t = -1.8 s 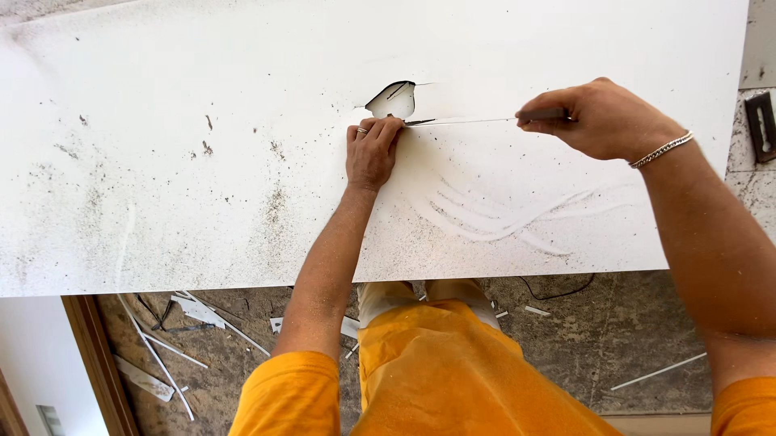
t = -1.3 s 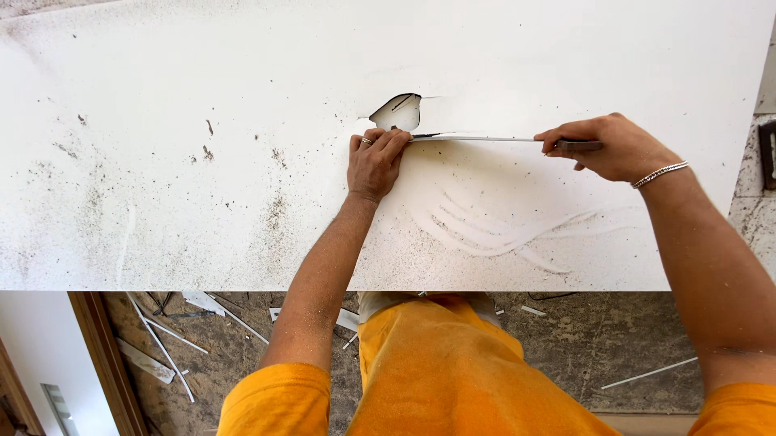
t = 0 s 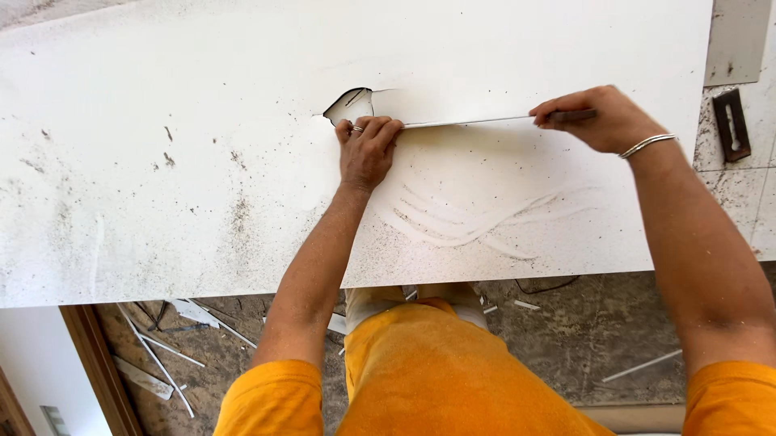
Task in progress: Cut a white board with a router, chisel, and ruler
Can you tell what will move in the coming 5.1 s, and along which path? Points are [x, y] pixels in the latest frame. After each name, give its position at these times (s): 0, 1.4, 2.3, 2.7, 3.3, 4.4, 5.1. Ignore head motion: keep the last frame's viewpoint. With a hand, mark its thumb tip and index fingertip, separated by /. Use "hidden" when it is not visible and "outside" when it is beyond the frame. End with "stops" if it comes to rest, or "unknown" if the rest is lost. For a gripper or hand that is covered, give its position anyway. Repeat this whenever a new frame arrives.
steel try square with red handle: [500, 119] [593, 212] [393, 146] [384, 142] [383, 133] [364, 138] [370, 129]
left hand: [390, 131]/[399, 130] [441, 163]/[446, 134] [361, 181]/[367, 168] [352, 169]/[350, 154] [339, 158]/[336, 144] [315, 159]/[309, 149] [317, 147]/[306, 138]
right hand: [548, 129]/[535, 119] [561, 305]/[590, 293] [470, 126]/[465, 121] stops

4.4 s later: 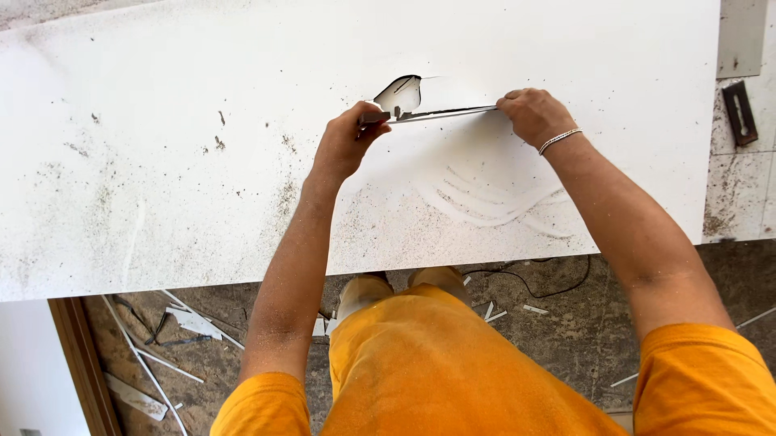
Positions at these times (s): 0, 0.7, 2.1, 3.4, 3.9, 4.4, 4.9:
steel try square with red handle: [421, 116] [426, 109] [385, 109] [326, 264] [360, 244] [508, 257] [742, 106]
left hand: [387, 128]/[382, 117] [390, 116]/[381, 107] [346, 114]/[334, 106] [280, 290]/[274, 286] [312, 275]/[306, 270] [442, 273]/[440, 262] [578, 221]/[564, 185]
right hand: [516, 110]/[505, 108] [514, 107]/[501, 108] [480, 106]/[472, 107] [456, 118]/[466, 114] [466, 128]/[466, 130] [500, 264]/[494, 255] [747, 100]/[742, 95]

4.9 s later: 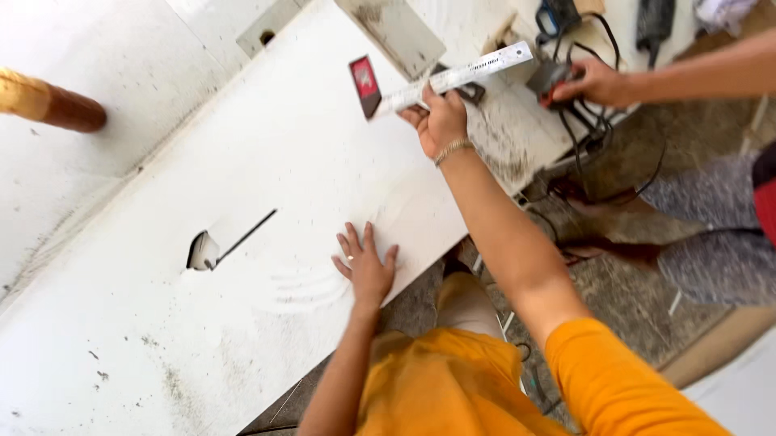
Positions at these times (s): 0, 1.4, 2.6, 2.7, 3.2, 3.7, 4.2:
black router power cord with plug: [594, 115] [587, 64] [587, 350] [489, 356] [457, 427] [461, 350] [458, 372]
left hand: [394, 246]/[366, 226] [427, 262]/[421, 250] [421, 415]/[421, 426] outside outside outside [345, 362]/[335, 340]
right hand: [425, 85]/[427, 79] [557, 159]/[558, 146] outside outside outside [415, 410]/[408, 413] [379, 332]/[389, 323]

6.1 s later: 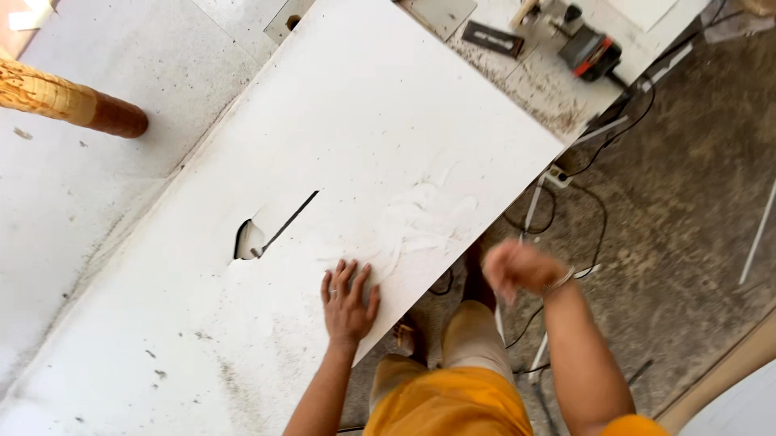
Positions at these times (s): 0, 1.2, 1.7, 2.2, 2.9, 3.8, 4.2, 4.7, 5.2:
black and red trim router: [580, 46] [467, 340] outside [260, 289] [237, 208] [240, 207] [233, 188] [204, 200] [206, 202]
black router power cord with plug: [618, 131] [597, 295] outside [316, 314] [286, 191] [298, 207] [288, 187] [235, 195] [241, 206]
left hand: [377, 286]/[369, 265] [536, 398]/[537, 342] outside [173, 361]/[165, 353] [209, 354]/[184, 361] [209, 356]/[184, 361] [211, 354]/[183, 360] [194, 362]/[170, 363] [159, 390]/[139, 392]
right hand: [489, 258]/[487, 273] [513, 347]/[516, 291] outside/[407, 401] [191, 344]/[194, 305] [217, 232]/[215, 202] [216, 228]/[216, 203] [211, 213]/[211, 186] [175, 232]/[169, 210] [173, 234]/[170, 213]

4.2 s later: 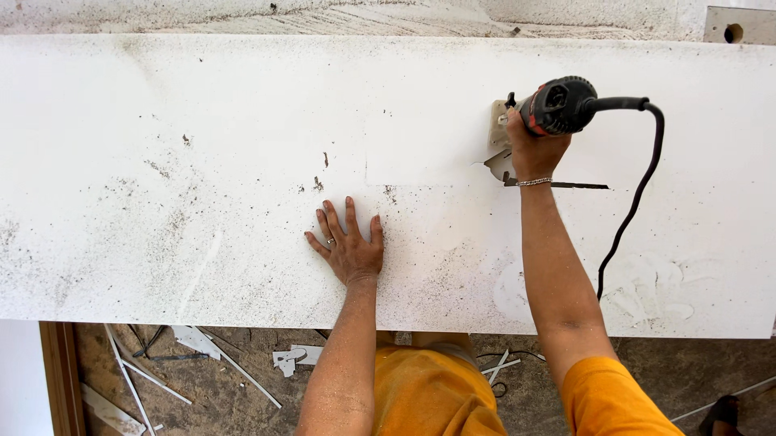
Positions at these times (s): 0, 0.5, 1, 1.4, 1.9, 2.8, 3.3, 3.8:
black and red trim router: [548, 111] [548, 108] [542, 108] [516, 108] [503, 107] [447, 109] [394, 108] [395, 109]
black router power cord with plug: [643, 188] [651, 169] [639, 180] [606, 197] [594, 196] [538, 185] [490, 199] [487, 204]
left hand: [378, 218]/[348, 198] [357, 208]/[336, 188] [304, 200]/[278, 181] stops
right hand: [509, 110]/[549, 94] [500, 106]/[532, 88] [496, 105]/[527, 90] [473, 107]/[503, 91] [461, 110]/[490, 91] [411, 110]/[436, 93] [359, 115]/[389, 94] [365, 121]/[391, 102]

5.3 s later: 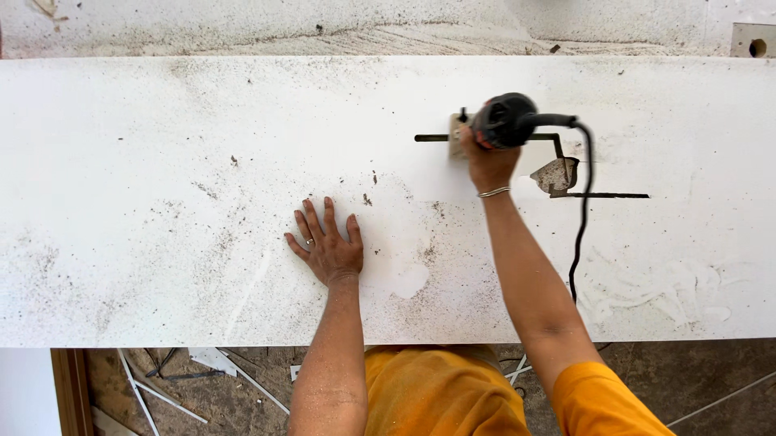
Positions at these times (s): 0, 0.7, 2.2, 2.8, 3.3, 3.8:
black and red trim router: [497, 125] [440, 120] [430, 193] [431, 198] [452, 205] [470, 203]
black router power cord with plug: [586, 206] [535, 206] [521, 256] [519, 277] [535, 276] [551, 278]
right hand: [462, 125]/[486, 108] [405, 132]/[432, 112] [399, 196]/[418, 180] [399, 203]/[420, 192] [421, 205]/[439, 198] [438, 205]/[456, 193]

